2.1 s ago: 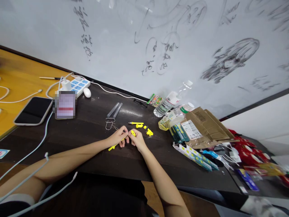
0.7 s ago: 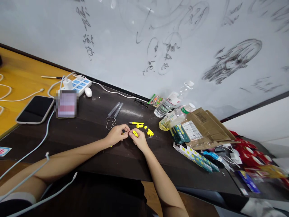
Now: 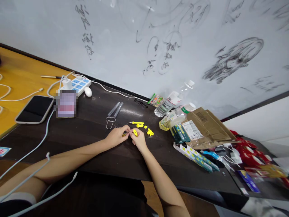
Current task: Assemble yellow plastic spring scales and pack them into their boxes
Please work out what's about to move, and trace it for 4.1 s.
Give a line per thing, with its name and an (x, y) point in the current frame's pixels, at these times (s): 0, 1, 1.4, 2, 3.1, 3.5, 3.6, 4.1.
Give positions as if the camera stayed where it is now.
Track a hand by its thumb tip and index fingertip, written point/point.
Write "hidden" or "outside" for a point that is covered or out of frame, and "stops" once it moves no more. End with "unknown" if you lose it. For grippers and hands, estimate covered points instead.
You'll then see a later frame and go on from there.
yellow scale rod with spring: (123, 136) (114, 146) (115, 146) stops
yellow threaded spring holder: (135, 133) (134, 133) (131, 132) (129, 133) (131, 132) stops

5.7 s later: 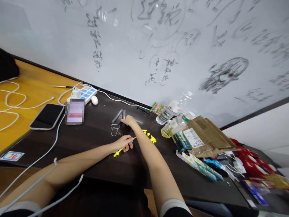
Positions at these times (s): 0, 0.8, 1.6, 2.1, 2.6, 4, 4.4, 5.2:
yellow scale rod with spring: (121, 149) (123, 149) (123, 150) (127, 145) (129, 144) (138, 136) (141, 135) (141, 135)
yellow threaded spring holder: (133, 139) (136, 133) (136, 138) (139, 134) (146, 131) (155, 130) (158, 129) (159, 128)
clear plastic scale tube: hidden (148, 126) (144, 128) (145, 130) (148, 130) (151, 131) (150, 132) (149, 132)
left hand: (136, 137)/(132, 141) (135, 138)/(133, 141) (135, 140)/(133, 140) (134, 141)/(135, 131) (135, 138)/(131, 145) (134, 134)/(133, 139) (135, 139)/(133, 143) (136, 139)/(134, 144)

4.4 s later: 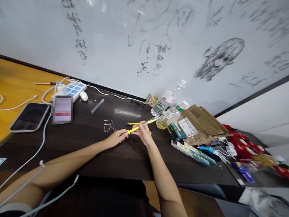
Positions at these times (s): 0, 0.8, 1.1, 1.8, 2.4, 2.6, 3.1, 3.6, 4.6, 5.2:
yellow scale rod with spring: (134, 130) (134, 130) (135, 130) (134, 129) (135, 130) (135, 130) (135, 130) (134, 130) (131, 131) (128, 133)
yellow threaded spring holder: (150, 122) (151, 121) (151, 121) (152, 121) (151, 121) (151, 121) (151, 120) (151, 121) (149, 122) (142, 119)
clear plastic scale tube: (142, 126) (141, 126) (141, 126) (142, 126) (141, 126) (141, 126) (141, 126) (141, 126) (138, 127) (135, 126)
right hand: (140, 124)/(141, 125) (135, 128)/(134, 128) (135, 128)/(134, 128) (134, 128)/(134, 128) (135, 127)/(134, 129) (135, 128)/(134, 129) (134, 128)/(133, 129) (134, 128)/(133, 129) (131, 129)/(131, 130) (129, 130)/(128, 129)

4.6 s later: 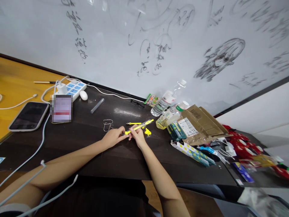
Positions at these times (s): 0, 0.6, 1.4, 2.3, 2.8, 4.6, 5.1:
yellow scale rod with spring: (131, 131) (128, 133) (123, 129) (121, 131) (123, 130) (115, 121) (115, 121)
yellow threaded spring holder: (149, 122) (142, 119) (141, 125) (142, 133) (140, 134) (133, 117) (133, 117)
clear plastic scale tube: (138, 127) (134, 126) (130, 127) (129, 132) (128, 131) (121, 120) (121, 120)
left hand: (127, 136)/(124, 135) (126, 138)/(126, 139) (124, 128)/(119, 134) (119, 126)/(118, 132) (118, 123)/(115, 130) (111, 118)/(108, 123) (111, 118)/(109, 123)
right hand: (131, 129)/(131, 130) (129, 130)/(128, 129) (129, 129)/(127, 132) (130, 128)/(129, 135) (128, 129)/(127, 134) (155, 122)/(156, 124) (147, 130)/(144, 131)

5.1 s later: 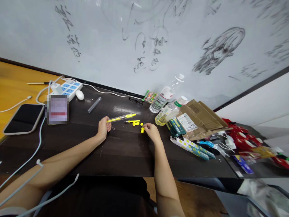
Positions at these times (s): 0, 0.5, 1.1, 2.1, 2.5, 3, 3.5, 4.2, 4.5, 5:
yellow scale rod with spring: (113, 120) (113, 120) (113, 120) (127, 147) (125, 135) (119, 123) (119, 123) (118, 122) (118, 123) (109, 114)
yellow threaded spring holder: (131, 115) (131, 116) (131, 115) (148, 164) (145, 141) (136, 120) (136, 121) (134, 122) (136, 122) (125, 106)
clear plastic scale tube: (119, 119) (119, 118) (119, 118) (135, 153) (132, 137) (125, 122) (124, 122) (123, 122) (124, 122) (115, 111)
yellow plastic end cap: (143, 130) (134, 129) stops
yellow plastic cap with loop: (136, 124) (136, 124) (134, 125) hidden hidden (141, 122) (140, 122) (138, 123) (142, 129) (142, 130)
left hand: (108, 117)/(106, 122) (109, 117)/(106, 122) (109, 117)/(106, 122) (125, 137)/(119, 145) (120, 127)/(117, 134) (113, 119)/(112, 126) (114, 119)/(111, 126) (113, 119)/(111, 125) (114, 119)/(111, 125) (104, 113)/(102, 120)
right hand: (146, 127)/(143, 128) (154, 123)/(152, 121) (139, 127)/(135, 125) (132, 127)/(127, 126) (130, 127)/(127, 126) (143, 120)/(144, 120) (142, 121)/(143, 120) (138, 123)/(138, 122) (151, 119)/(150, 119) (144, 127)/(144, 126)

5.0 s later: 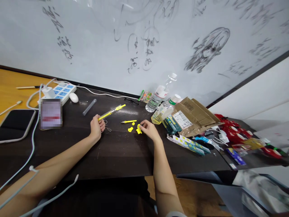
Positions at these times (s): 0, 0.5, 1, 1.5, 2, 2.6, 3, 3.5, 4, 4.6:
yellow scale rod with spring: (105, 116) (107, 118) (107, 119) (108, 119) (109, 119) (104, 115) (124, 137) (114, 124) stops
yellow threaded spring holder: (121, 107) (124, 110) (125, 111) (125, 112) (126, 113) (121, 106) (142, 142) (132, 121) stops
clear plastic scale tube: (110, 113) (113, 116) (113, 116) (114, 116) (115, 117) (109, 112) (130, 139) (120, 123) stops
yellow plastic end cap: (131, 129) (131, 129) (131, 129) (129, 129) (138, 123) (132, 126) (146, 121) (143, 122) (139, 121) (135, 122)
left hand: (100, 115)/(98, 122) (102, 116)/(101, 123) (102, 117)/(101, 124) (103, 117)/(101, 124) (104, 118)/(102, 124) (98, 114)/(97, 121) (120, 131)/(116, 137) (110, 120)/(107, 126) stops
right hand: (140, 127)/(141, 126) (142, 124)/(143, 124) (137, 128)/(139, 128) (131, 132)/(128, 129) (140, 122)/(141, 123) (129, 128)/(131, 125) (147, 120)/(148, 120) (145, 121)/(146, 120) (139, 122)/(141, 120) (137, 124)/(138, 120)

